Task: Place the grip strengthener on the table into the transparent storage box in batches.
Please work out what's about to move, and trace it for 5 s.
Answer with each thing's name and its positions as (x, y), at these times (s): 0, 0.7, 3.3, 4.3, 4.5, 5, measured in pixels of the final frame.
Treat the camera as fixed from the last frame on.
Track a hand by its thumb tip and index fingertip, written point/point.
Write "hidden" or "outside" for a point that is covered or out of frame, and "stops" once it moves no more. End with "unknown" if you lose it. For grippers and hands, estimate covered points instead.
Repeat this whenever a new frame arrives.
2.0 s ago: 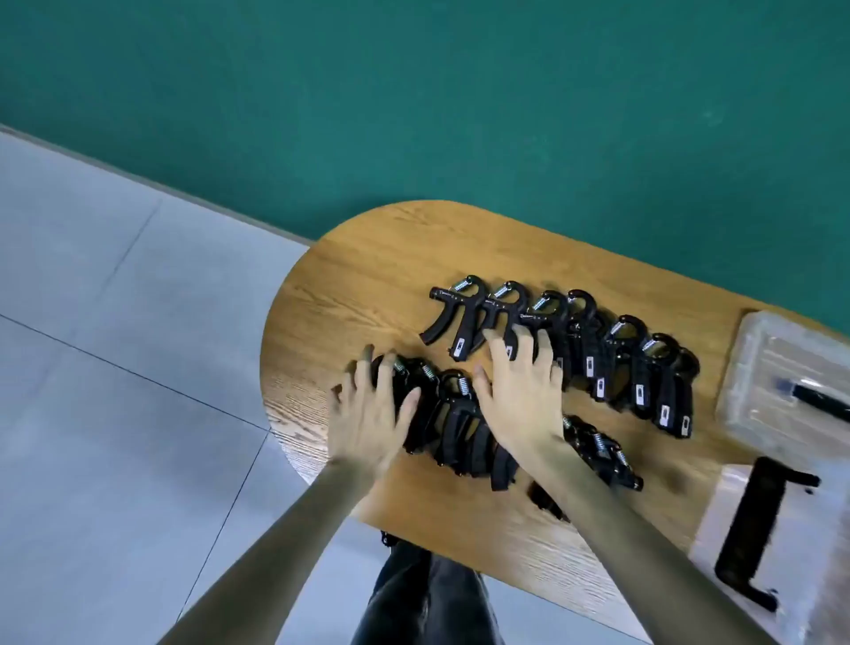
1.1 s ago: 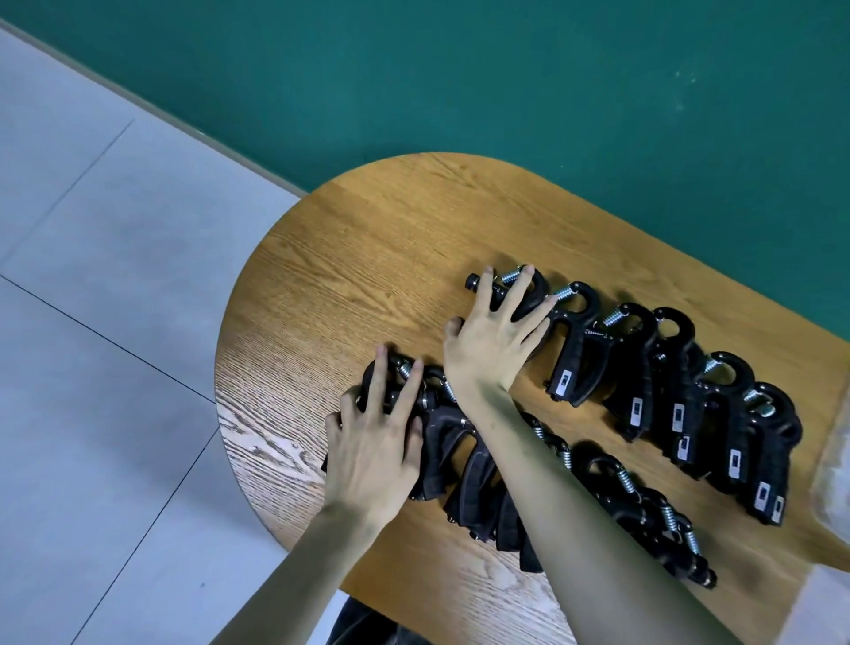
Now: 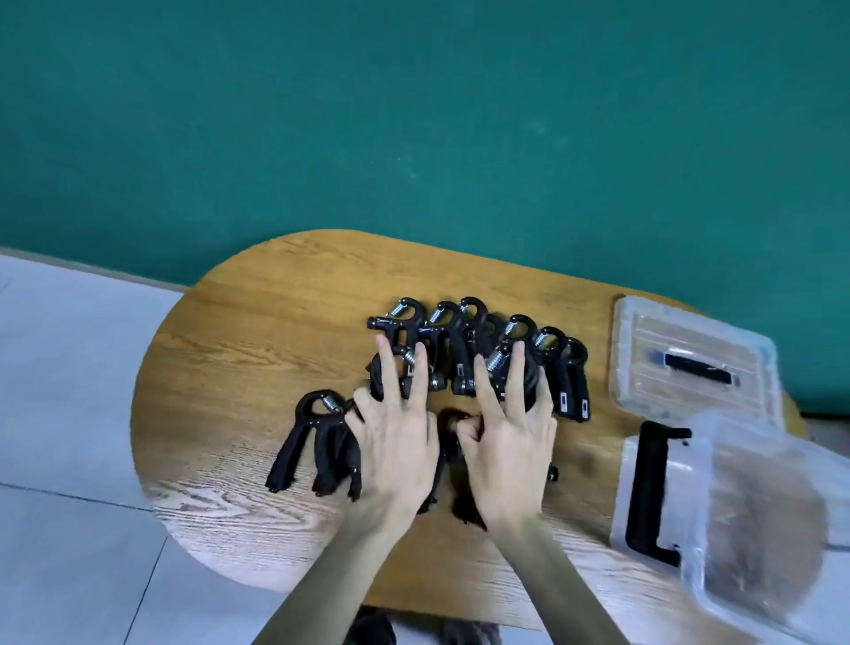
black grip strengthener: (511, 386) outside (741, 531) stops
black grip strengthener: (394, 388) (780, 501) (714, 527) stops
black grip strengthener: (402, 330) (402, 330) (402, 330) (402, 333) (398, 336) (435, 343)
black grip strengthener: (312, 432) (312, 432) (312, 432) (308, 427) (308, 428) (314, 384)
left hand: (421, 409)/(412, 344) (813, 534)/outside (488, 426)/(459, 367) (338, 433)/(331, 383) (328, 444)/(323, 381) (339, 401)/(332, 334)
right hand: (481, 425)/(480, 361) outside (529, 428)/(543, 377) (377, 360)/(381, 316) (376, 359)/(377, 313) (415, 381)/(414, 326)

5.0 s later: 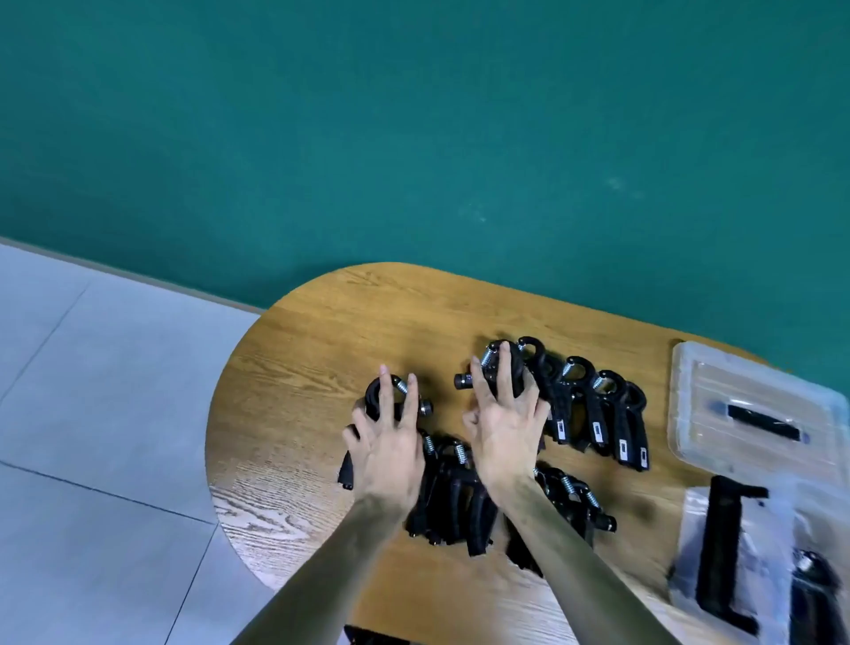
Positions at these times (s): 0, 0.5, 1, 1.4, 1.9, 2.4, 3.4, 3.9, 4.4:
black grip strengthener: (501, 386) (783, 503) outside outside outside outside (832, 610) stops
black grip strengthener: (382, 419) (643, 479) outside (835, 597) (757, 569) (752, 568) (781, 586) stops
black grip strengthener: (432, 481) (432, 481) (432, 481) (432, 481) (432, 481) (432, 481) (432, 481) (432, 481) (410, 469)
left hand: (406, 437)/(404, 372) (637, 494)/(655, 424) outside (828, 607)/(847, 544) (758, 592)/(776, 536) (756, 587)/(780, 530) (751, 527)/(710, 451) (513, 491)/(485, 444) (448, 475)/(430, 434)
right hand: (480, 422)/(481, 367) (715, 528)/(727, 455) outside outside (825, 625)/(823, 566) (803, 642)/(820, 563) (787, 555)/(783, 489) (563, 486)/(571, 436) (470, 416)/(479, 374)

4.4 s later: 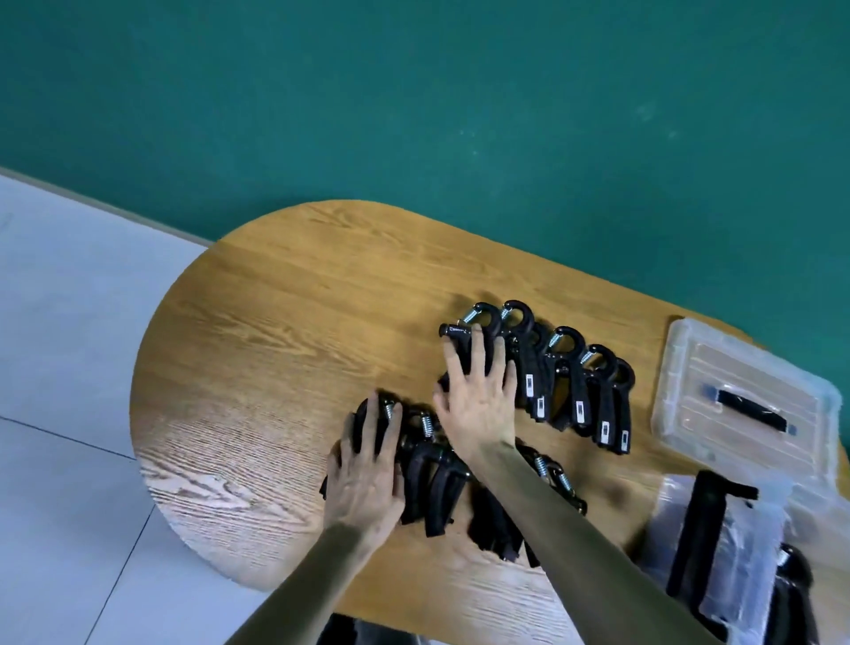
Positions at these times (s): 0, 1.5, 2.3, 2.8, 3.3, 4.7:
black grip strengthener: (475, 343) (619, 446) outside (824, 609) (791, 592) (793, 603)
black grip strengthener: (368, 439) (456, 424) (794, 573) (719, 551) (699, 550) (775, 619)
left hand: (407, 452)/(393, 403) (473, 466)/(501, 390) outside (758, 598)/(790, 532) (722, 596)/(770, 527) (671, 583)/(600, 479)
right hand: (440, 385)/(454, 339) (570, 486)/(598, 411) outside outside/(821, 583) (779, 625)/(800, 558) (688, 576)/(693, 519)

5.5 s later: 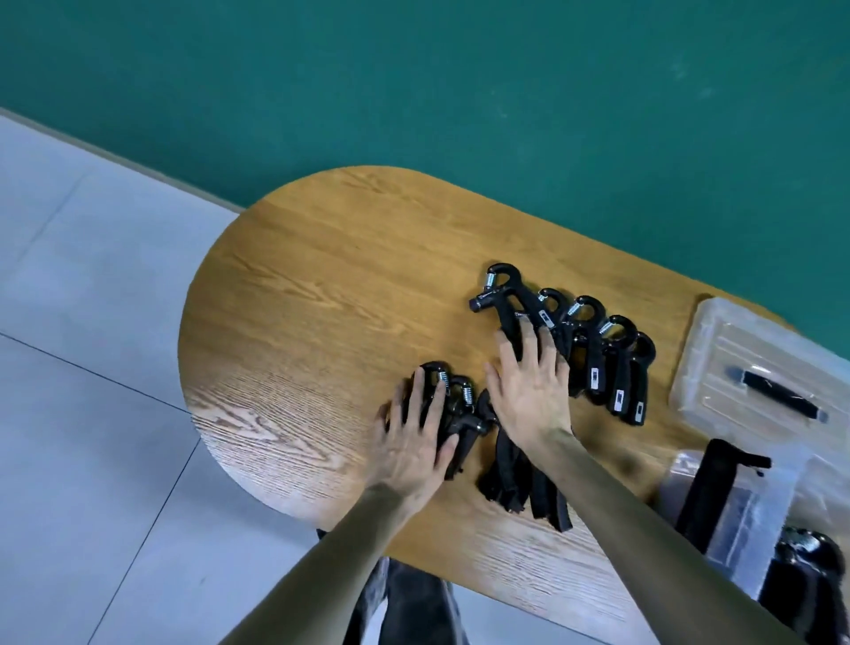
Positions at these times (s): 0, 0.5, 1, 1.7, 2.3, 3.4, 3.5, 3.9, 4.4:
black grip strengthener: (507, 299) (509, 298) (507, 298) (626, 418) outside (845, 593) (840, 590) (834, 589) (826, 588)
black grip strengthener: (422, 406) (424, 396) (424, 389) (461, 389) (738, 512) (731, 528) (725, 525) (721, 524) (780, 555)
left hand: (455, 428)/(433, 375) (444, 410)/(449, 356) (441, 404)/(450, 351) (473, 413)/(500, 349) (745, 553)/(813, 491) (748, 556)/(787, 511) (737, 550)/(783, 511) (734, 556)/(783, 506) outside/(831, 502)
right hand: (492, 367)/(505, 337) (482, 318)/(483, 273) (500, 318)/(484, 274) (593, 447)/(604, 376) outside (819, 609)/(832, 548) (811, 610)/(828, 546) (794, 604)/(826, 543) outside

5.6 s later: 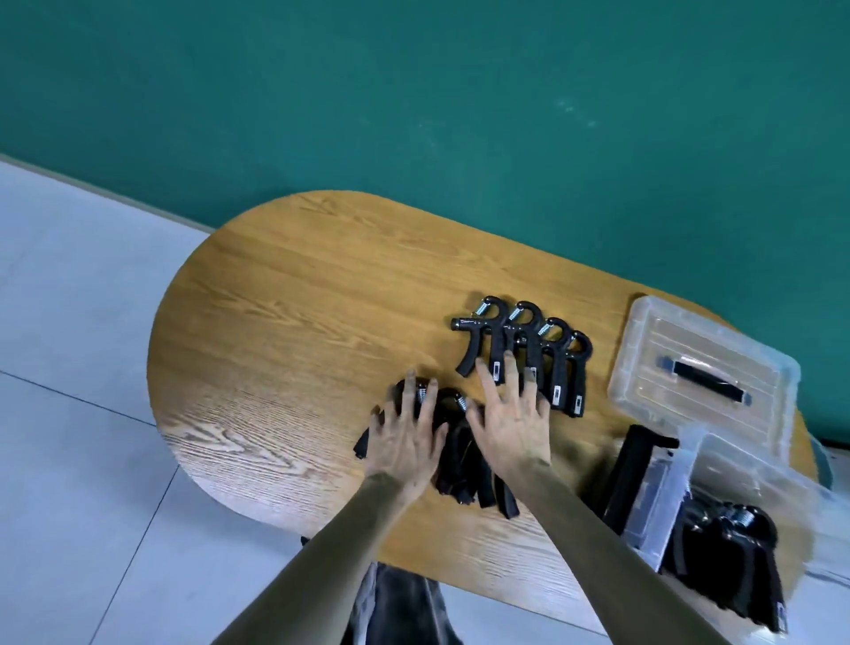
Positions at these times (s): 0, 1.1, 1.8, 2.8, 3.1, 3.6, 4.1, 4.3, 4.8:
black grip strengthener: (486, 332) (495, 336) (559, 411) outside (822, 577) (754, 551) (759, 553) (764, 561) (764, 561)
black grip strengthener: (402, 419) (408, 410) (441, 405) (765, 561) (716, 526) (691, 510) (674, 508) (691, 519) (691, 519)
left hand: (445, 421)/(428, 375) (409, 442)/(422, 380) (441, 426)/(463, 362) (757, 591)/(792, 532) (717, 564)/(739, 506) (689, 530)/(717, 476) (667, 532)/(695, 477) (728, 529)/(709, 476) (739, 559)/(696, 491)
right hand: (470, 399)/(486, 357) (488, 367)/(476, 309) (533, 443)/(556, 375) outside (798, 613)/(831, 551) (734, 599)/(770, 526) (732, 567)/(769, 522) (760, 555)/(777, 516) (761, 566)/(760, 524)

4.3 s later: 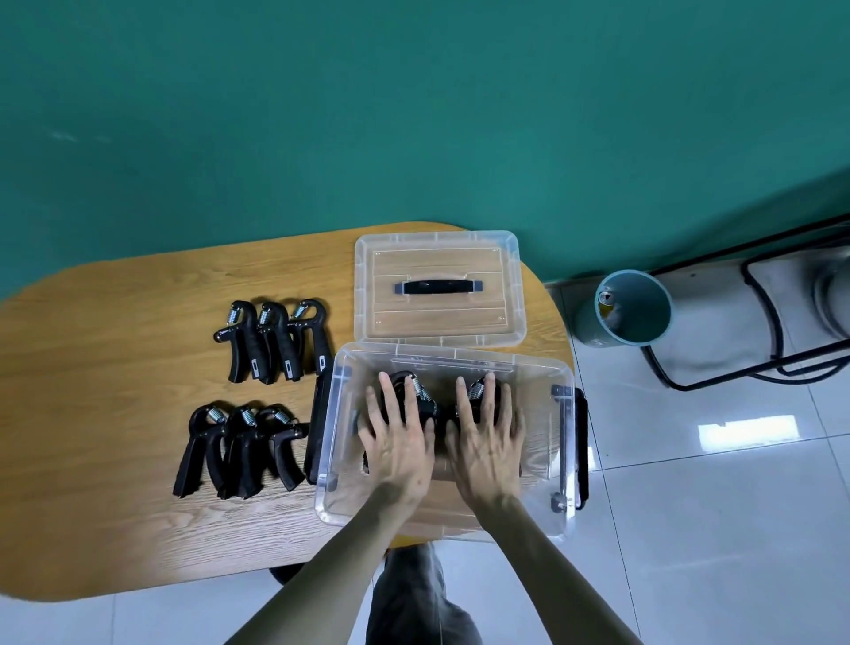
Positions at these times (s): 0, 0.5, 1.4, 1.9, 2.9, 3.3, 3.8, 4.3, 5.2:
black grip strengthener: (243, 339) (243, 339) (243, 339) (243, 339) (243, 340) (247, 361) (243, 454) (390, 504) (491, 424)
black grip strengthener: (203, 448) (203, 448) (203, 448) (203, 448) (195, 436) (185, 453) (136, 494) (265, 501) (402, 423)
left hand: (426, 416)/(403, 379) (348, 452)/(335, 408) (175, 465)/(172, 428) (214, 437)/(193, 411) (227, 445)/(192, 405) (214, 449)/(188, 415) (173, 494)/(147, 447) (296, 511)/(275, 453) (415, 427)/(407, 381)
right hand: (454, 425)/(468, 384) (380, 447)/(395, 408) (204, 452)/(225, 414) (225, 393)/(232, 361) (249, 368)/(225, 325) (243, 391)/(232, 341) (241, 490)/(232, 420) (366, 549)/(382, 473) (471, 444)/(484, 391)

